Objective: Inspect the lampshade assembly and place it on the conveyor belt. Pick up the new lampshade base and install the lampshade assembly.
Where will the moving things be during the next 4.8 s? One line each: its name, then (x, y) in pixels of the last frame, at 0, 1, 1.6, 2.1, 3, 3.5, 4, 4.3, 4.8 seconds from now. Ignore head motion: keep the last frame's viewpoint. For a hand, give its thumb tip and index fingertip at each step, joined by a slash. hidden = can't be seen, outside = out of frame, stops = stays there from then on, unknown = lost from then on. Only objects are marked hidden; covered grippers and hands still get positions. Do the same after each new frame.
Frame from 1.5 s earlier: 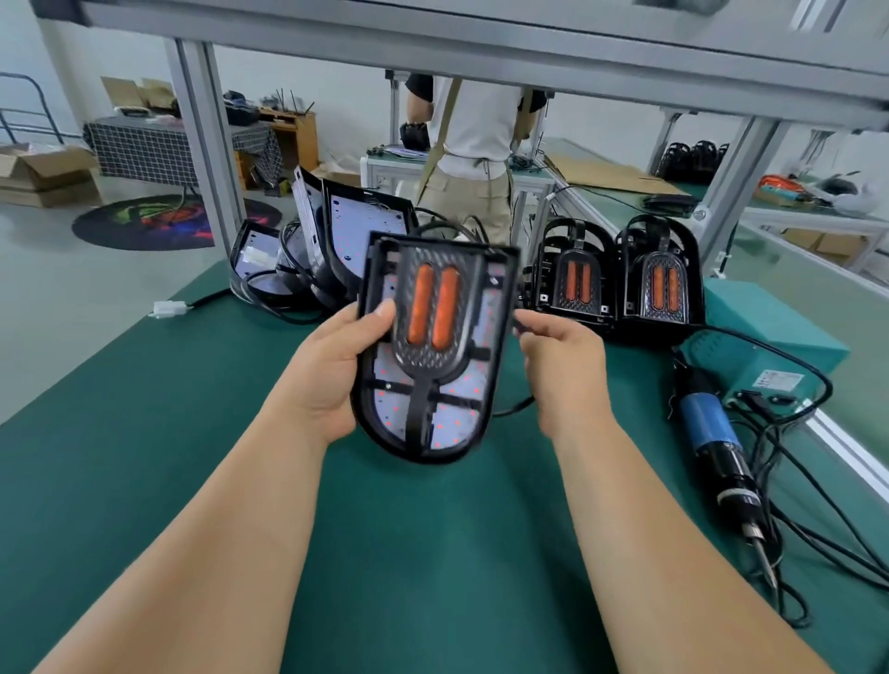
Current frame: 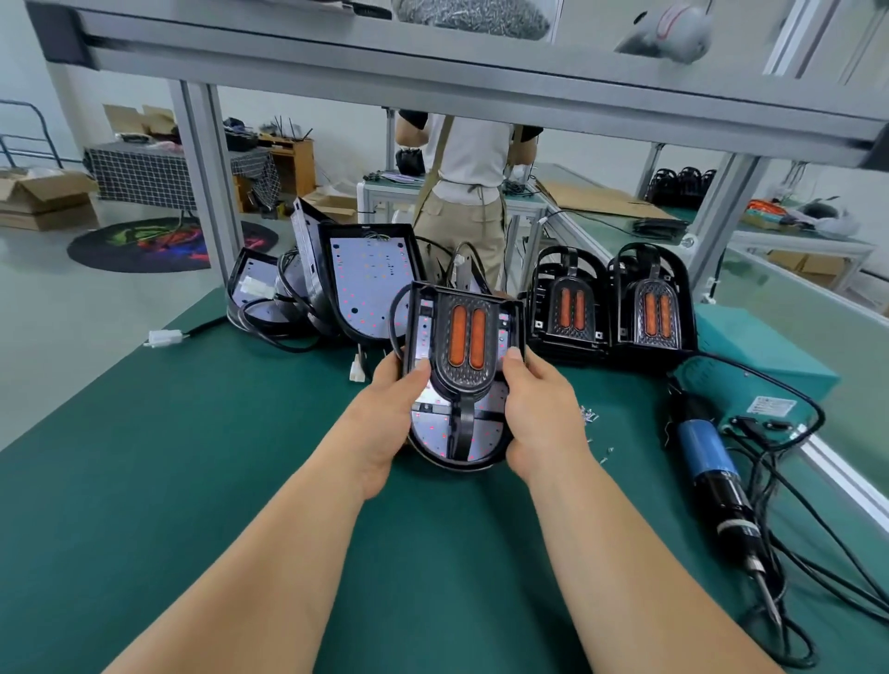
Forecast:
assembled black lampshade with orange strips: (463, 375) (557, 339) outside hidden outside hidden hidden hidden hidden
left hand: (429, 359)/(438, 344) (497, 339)/(527, 322) outside outside outside outside (475, 385)/(498, 384) (388, 397)/(388, 375) (376, 383)/(381, 368)
right hand: (504, 348)/(493, 340) (623, 348)/(595, 339) outside outside unknown

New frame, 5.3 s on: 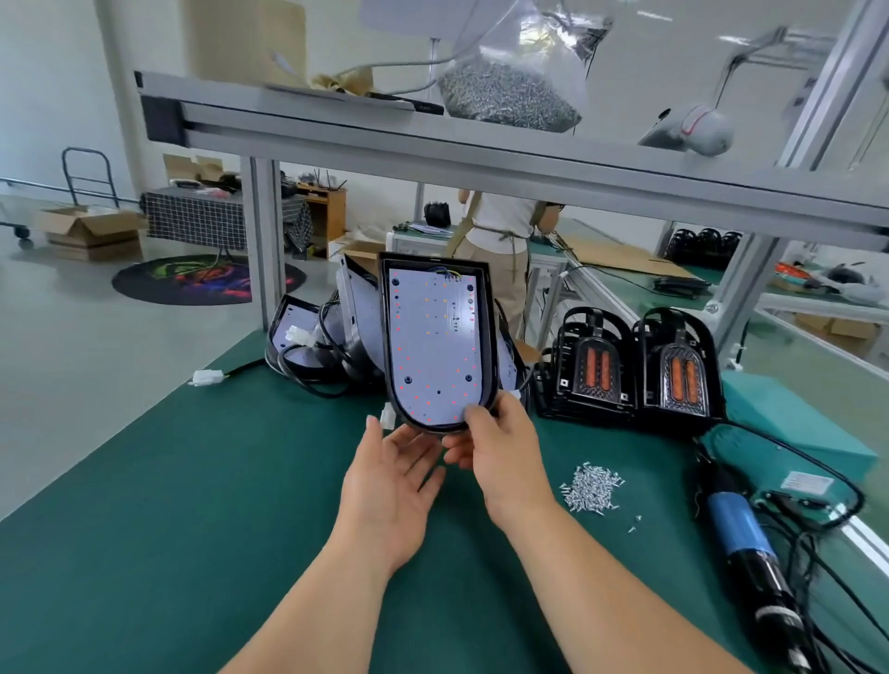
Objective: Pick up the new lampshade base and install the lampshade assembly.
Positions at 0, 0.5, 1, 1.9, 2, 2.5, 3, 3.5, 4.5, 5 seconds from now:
black lampshade base with white LED board: (438, 343) (448, 491) (445, 500) (465, 530) (465, 532) (470, 529) (465, 524) (465, 507) (454, 473) (473, 467)
black lampshade cover frame with orange strips: (596, 364) (596, 364) (596, 364) (588, 353) (589, 353) (510, 324) (468, 489) (466, 483) (452, 460) (470, 449)
left hand: (379, 413)/(429, 420) (349, 388)/(440, 394) (336, 387)/(382, 413) (434, 501)/(445, 476) (436, 501)/(446, 477) (430, 421)/(467, 476) (417, 422)/(470, 466) (445, 437)/(450, 437) (434, 422)/(428, 402) (475, 469)/(470, 435)
right hand: (467, 412)/(463, 409) (502, 548)/(510, 472) (506, 555)/(506, 510) (568, 361)/(600, 387) (564, 363)/(593, 389) (523, 378)/(511, 314) (507, 440)/(424, 446) (507, 425)/(465, 378) (453, 515)/(452, 474) (473, 472)/(484, 452)

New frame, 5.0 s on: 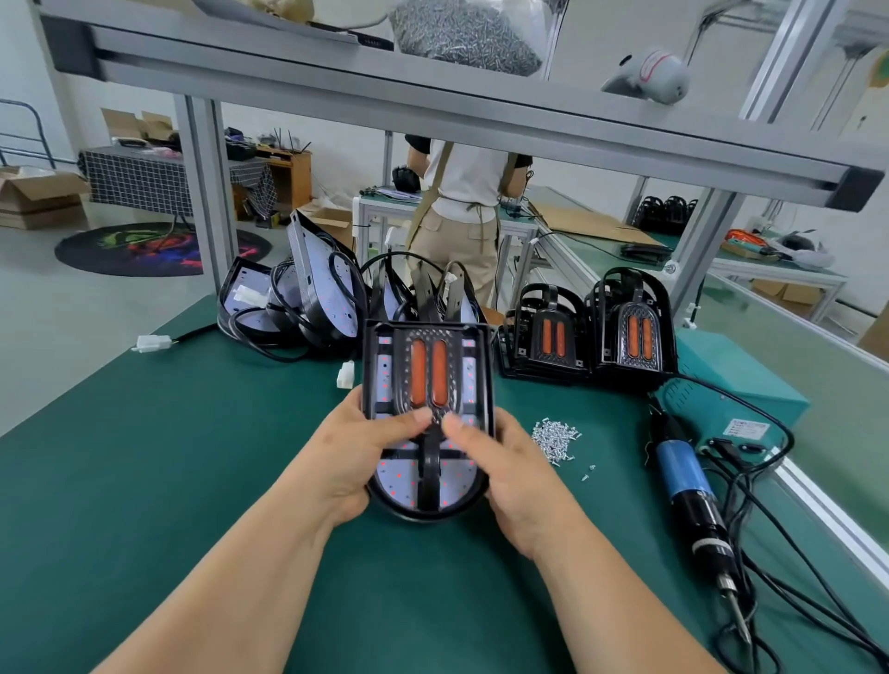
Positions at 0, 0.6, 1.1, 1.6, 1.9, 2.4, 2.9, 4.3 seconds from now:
black lampshade base with white LED board: (428, 421) (445, 457) (429, 460) (430, 450) (430, 447) (401, 472) (435, 450) (422, 440)
black lampshade cover frame with orange strips: (428, 406) (449, 440) (429, 442) (431, 432) (431, 429) (400, 456) (435, 433) (423, 424)
left hand: (432, 424)/(428, 392) (447, 434)/(459, 434) (424, 420)/(433, 426) (438, 439)/(442, 434) (428, 416)/(443, 431) (325, 370)/(333, 356) (312, 380)/(307, 370) (424, 411)/(429, 404)
right hand: (429, 427)/(443, 409) (462, 408)/(447, 409) (429, 433)/(424, 429) (420, 456)/(443, 430) (421, 456)/(445, 426) (429, 498)/(415, 448) (430, 461)/(446, 432) (416, 466)/(411, 438)

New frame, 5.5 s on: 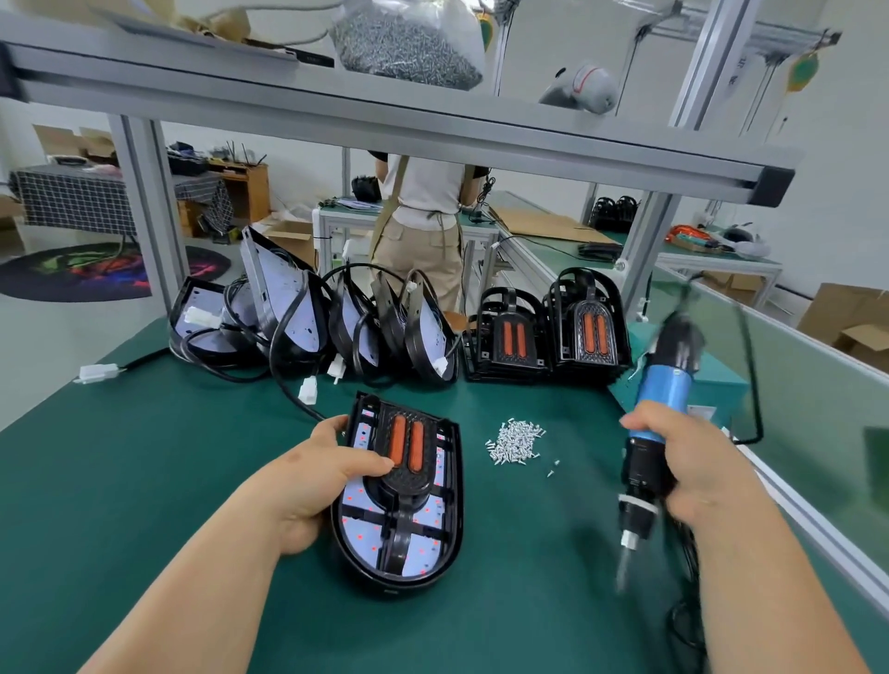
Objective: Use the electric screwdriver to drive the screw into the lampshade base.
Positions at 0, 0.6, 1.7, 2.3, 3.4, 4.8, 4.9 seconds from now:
black lampshade base with white LED board: (399, 492) (401, 509) (396, 507) (396, 507) (396, 507) (406, 508) (407, 508)
black lampshade cover frame with orange strips: (401, 475) (407, 491) (402, 489) (402, 489) (402, 489) (420, 491) (422, 491)
blue and black electric screwdriver: (658, 414) (690, 400) (722, 437) (749, 435) (763, 410) (734, 439) (728, 436)
left hand: (389, 470)/(371, 423) (403, 487)/(371, 413) (540, 467)/(545, 474) (553, 446)/(561, 435) (542, 447)/(549, 435) (402, 460)/(376, 440) (407, 478)/(409, 464)
right hand: (616, 420)/(630, 425) (697, 375)/(684, 365) (695, 394)/(708, 403) (725, 384)/(714, 397) (731, 372)/(726, 337) (733, 391)/(713, 408) (731, 388)/(710, 406)

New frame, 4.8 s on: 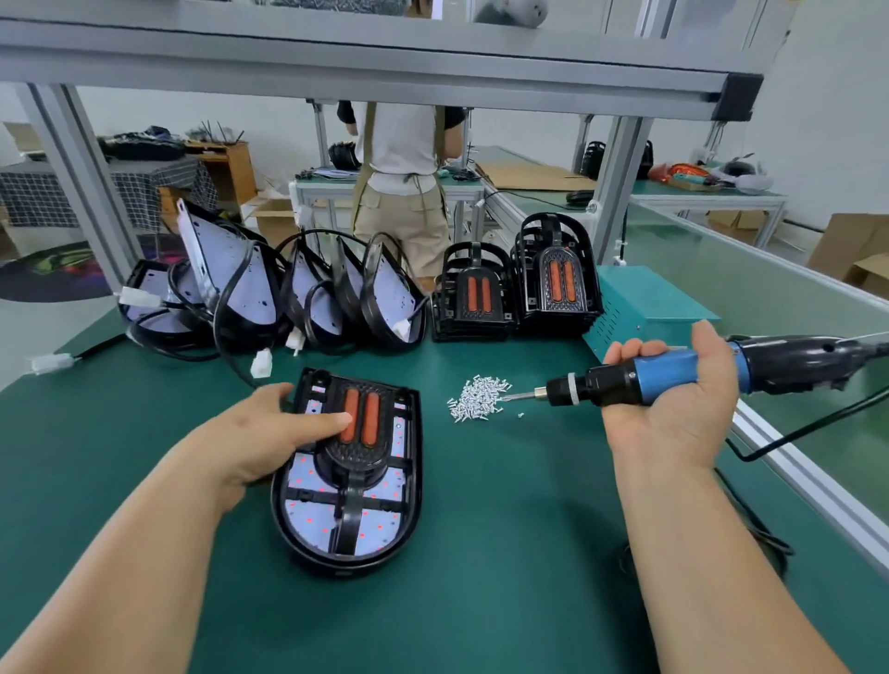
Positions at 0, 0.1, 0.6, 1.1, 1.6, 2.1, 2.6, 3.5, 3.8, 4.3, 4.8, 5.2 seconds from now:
black lampshade cover frame with orange strips: (354, 452) (350, 451) (319, 453) (319, 453) (319, 453) (343, 446) (350, 443) (355, 445) (356, 445) (359, 446) stops
blue and black electric screwdriver: (681, 374) (676, 371) (606, 335) (583, 357) (579, 352) (574, 313) (531, 306) (487, 282) (501, 290) (510, 295) stops
small silver screw: (500, 400) (500, 400) (423, 367) (399, 383) (396, 393) (426, 390) (411, 402) (400, 405) stops
left hand: (349, 423)/(329, 406) (354, 441)/(359, 427) (324, 353)/(331, 341) (373, 376)/(389, 394) (375, 381)/(379, 408) (363, 407)/(298, 347) (368, 441)/(352, 402) stops
right hand: (687, 325)/(671, 345) (684, 322)/(666, 343) (622, 276)/(610, 301) (601, 301)/(584, 319) (597, 298)/(582, 317) (561, 262)/(563, 278) (504, 269)/(519, 280) (450, 249)/(470, 255) (470, 252)/(486, 262) (473, 258)/(495, 265) stops

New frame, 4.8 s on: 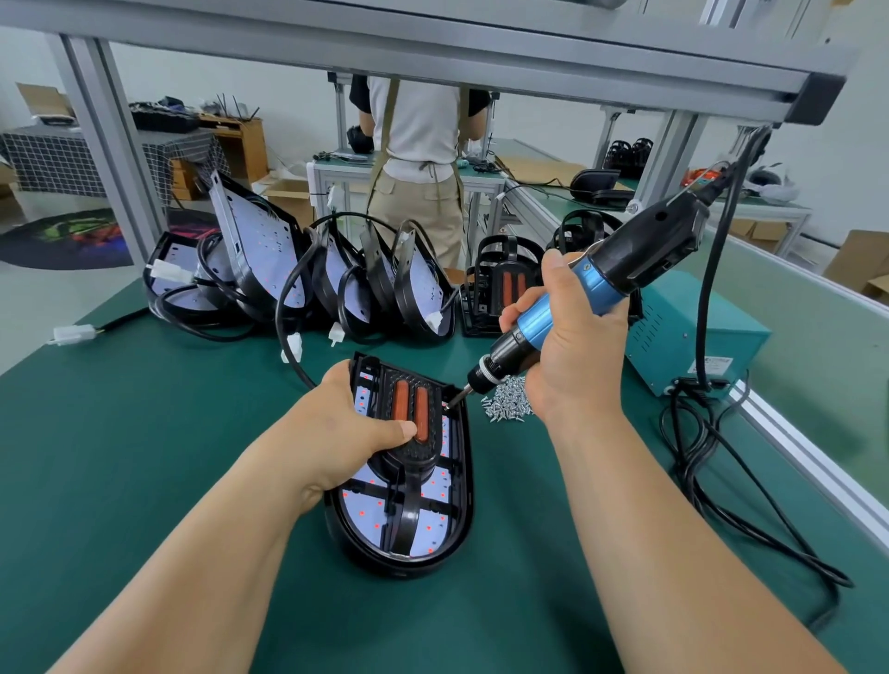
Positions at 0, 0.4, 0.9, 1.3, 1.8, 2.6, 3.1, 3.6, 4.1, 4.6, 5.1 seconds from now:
black lampshade base with white LED board: (401, 466) (402, 465) (401, 465) (401, 466) (394, 461) (467, 449) stops
black lampshade cover frame with orange strips: (406, 447) (407, 446) (406, 447) (405, 447) (402, 442) (426, 426) stops
blue and black electric screwdriver: (572, 299) (572, 297) (568, 299) (571, 304) (649, 324) (673, 410) (672, 410) (678, 410) (686, 410) stops
left hand: (410, 434)/(391, 394) (408, 432)/(390, 393) (412, 435)/(393, 395) (421, 432)/(397, 393) (405, 428)/(389, 392) (510, 416)/(509, 421) (501, 428)/(513, 422) (500, 424)/(503, 400) (497, 385)/(506, 397) (511, 378)/(506, 367) (511, 377)/(498, 361)
right hand: (542, 256)/(564, 264) (539, 254)/(559, 266) (538, 255)/(559, 267) (544, 260)/(565, 273) (634, 270)/(645, 289) (692, 360)/(662, 377) (695, 361)/(663, 380) (702, 360)/(672, 380) (708, 361)/(675, 379) (710, 359)/(675, 375) (712, 354)/(685, 374)

